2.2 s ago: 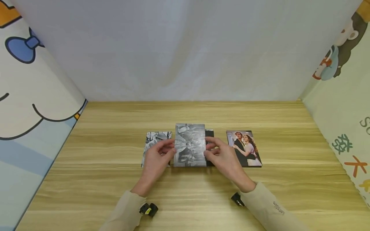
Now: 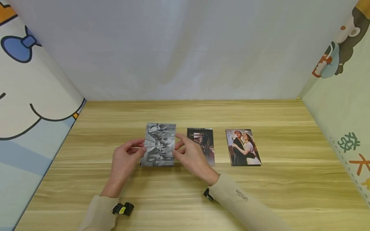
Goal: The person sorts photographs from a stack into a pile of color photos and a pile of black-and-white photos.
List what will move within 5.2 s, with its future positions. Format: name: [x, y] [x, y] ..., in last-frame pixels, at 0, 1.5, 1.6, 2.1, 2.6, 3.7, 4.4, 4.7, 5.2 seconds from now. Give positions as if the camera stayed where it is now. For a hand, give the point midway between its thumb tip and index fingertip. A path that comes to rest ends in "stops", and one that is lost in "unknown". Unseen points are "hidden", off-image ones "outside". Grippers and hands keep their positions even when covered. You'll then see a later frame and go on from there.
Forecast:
left hand: [145, 143] [143, 144] [143, 144] [143, 146] [144, 146] [143, 140] [150, 138] [160, 140] [174, 141]
right hand: [172, 141] [168, 142] [168, 143] [168, 143] [168, 143] [168, 141] [182, 141] [193, 142] [206, 143]

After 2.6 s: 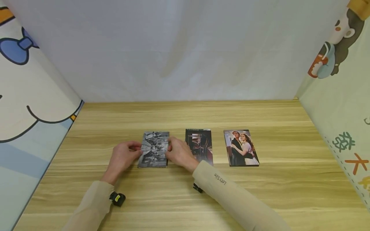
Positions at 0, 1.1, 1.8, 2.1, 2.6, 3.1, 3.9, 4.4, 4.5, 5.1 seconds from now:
left hand: [142, 147] [141, 141] [148, 139] [158, 141] [173, 142] [185, 144] [189, 146] stops
right hand: [167, 144] [166, 142] [180, 142] [191, 143] [205, 144] stops

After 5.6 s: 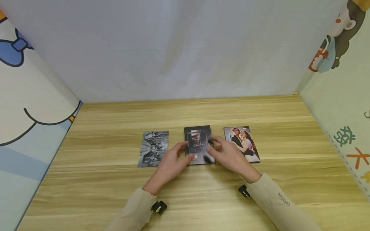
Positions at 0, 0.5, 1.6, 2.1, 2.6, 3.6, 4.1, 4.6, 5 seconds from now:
dark color photo with red tones: [199, 145] [199, 144] [201, 139] [206, 139] [213, 138] [229, 136] [235, 137] [240, 138] [242, 140]
left hand: [188, 146] [187, 145] [185, 142] [190, 142] [197, 141] [213, 140] [218, 141] [223, 143] [224, 144]
right hand: [205, 140] [206, 141] [212, 137] [216, 136] [225, 136] [239, 135] [245, 135] [249, 136] [251, 137]

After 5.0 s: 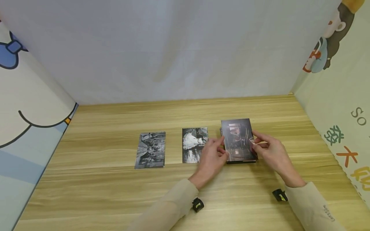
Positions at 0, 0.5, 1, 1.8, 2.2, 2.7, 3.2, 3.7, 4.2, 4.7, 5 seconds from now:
left hand: [221, 144] [221, 144] [221, 146] [220, 146] [220, 146] [220, 146] [220, 146] [222, 144] [215, 140] [200, 138] [194, 138]
right hand: [247, 137] [246, 139] [246, 139] [244, 140] [243, 140] [242, 141] [242, 141] [245, 137] [245, 134] [238, 134] [231, 135]

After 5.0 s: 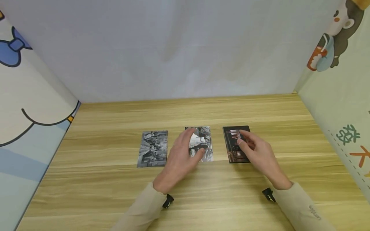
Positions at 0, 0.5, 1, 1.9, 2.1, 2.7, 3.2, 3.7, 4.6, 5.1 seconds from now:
black-and-white photo of a white dress: [198, 144] [198, 144] [198, 144] [198, 144] [199, 143] [198, 144] [198, 141] [192, 140] [181, 141] [173, 143]
left hand: [196, 137] [189, 140] [187, 141] [188, 144] [189, 145] [190, 145] [183, 140] [177, 140] [166, 143] [159, 144]
right hand: [234, 134] [223, 136] [214, 139] [205, 141] [204, 142] [203, 141] [206, 139] [203, 138] [193, 140] [186, 140]

